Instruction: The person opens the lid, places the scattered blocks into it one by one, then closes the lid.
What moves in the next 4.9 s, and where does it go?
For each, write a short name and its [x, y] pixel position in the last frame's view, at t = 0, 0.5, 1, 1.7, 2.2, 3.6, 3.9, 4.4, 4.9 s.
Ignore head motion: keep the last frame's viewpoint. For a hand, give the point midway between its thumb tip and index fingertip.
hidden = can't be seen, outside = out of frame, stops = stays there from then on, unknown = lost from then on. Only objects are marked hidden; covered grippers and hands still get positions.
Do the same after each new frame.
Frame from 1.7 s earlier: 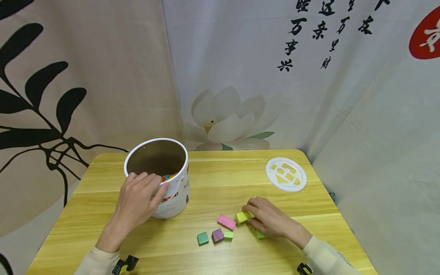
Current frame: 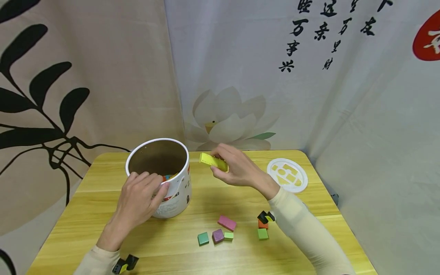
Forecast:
long yellow block: [213, 162] [188, 151] [161, 152] hidden hidden hidden hidden hidden hidden
right hand: [210, 164] [185, 152] [160, 153] [150, 156] [148, 154] [217, 173] [231, 186] [247, 210] [259, 221]

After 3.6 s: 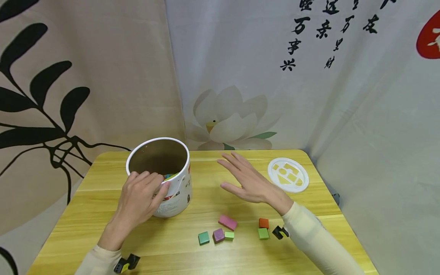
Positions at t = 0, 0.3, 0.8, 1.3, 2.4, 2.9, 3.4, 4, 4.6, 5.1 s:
orange cube: [264, 223] [264, 223] [264, 223] [264, 223] [265, 226] [263, 215] [254, 197] [240, 177] [212, 159] [188, 151]
right hand: [217, 172] [231, 185] [248, 209] [260, 221] [258, 229] [257, 217] [248, 200] [233, 180] [205, 161] [181, 154]

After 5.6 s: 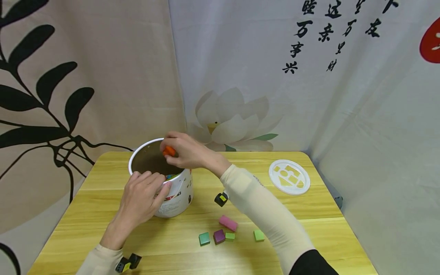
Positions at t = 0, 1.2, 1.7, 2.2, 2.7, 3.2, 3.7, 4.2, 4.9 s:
orange cube: [169, 151] [174, 174] stops
green cube: [258, 235] [258, 235] [258, 235] [258, 235] [258, 235] [258, 235] [260, 235] [260, 236] [247, 215]
right hand: [162, 155] [166, 156] [189, 168] [219, 188] [237, 212] [245, 229] [250, 236] [252, 238] [241, 216]

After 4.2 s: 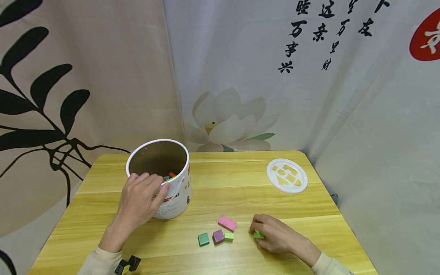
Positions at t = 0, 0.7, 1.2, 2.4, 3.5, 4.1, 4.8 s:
green cube: [258, 235] [245, 214] [221, 183] [165, 156] hidden hidden hidden
right hand: [251, 237] [239, 216] [215, 186] [158, 159] [152, 159] [184, 168] [211, 195]

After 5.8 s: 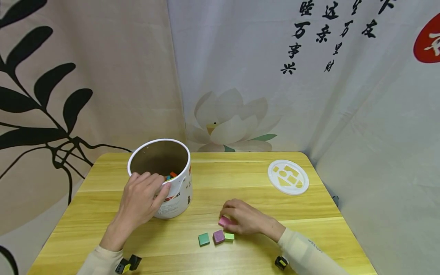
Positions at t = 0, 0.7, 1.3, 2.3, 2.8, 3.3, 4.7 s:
pink rectangular block: [227, 223] [232, 219] [230, 196] [202, 161] [182, 154] [167, 153] [171, 172]
right hand: [219, 222] [224, 220] [222, 195] [195, 161] [176, 154] [160, 153] [149, 155]

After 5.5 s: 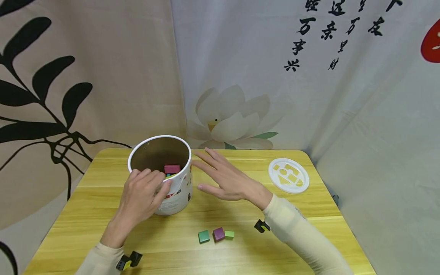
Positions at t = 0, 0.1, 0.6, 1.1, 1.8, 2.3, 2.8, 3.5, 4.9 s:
small lime green block: [230, 235] [230, 235] [230, 235] [230, 235] [229, 231] [233, 224] [231, 199] [205, 164] hidden
right hand: [192, 174] [198, 178] [213, 206] [219, 229] [223, 234] [226, 226] [224, 201] [198, 166] [153, 155]

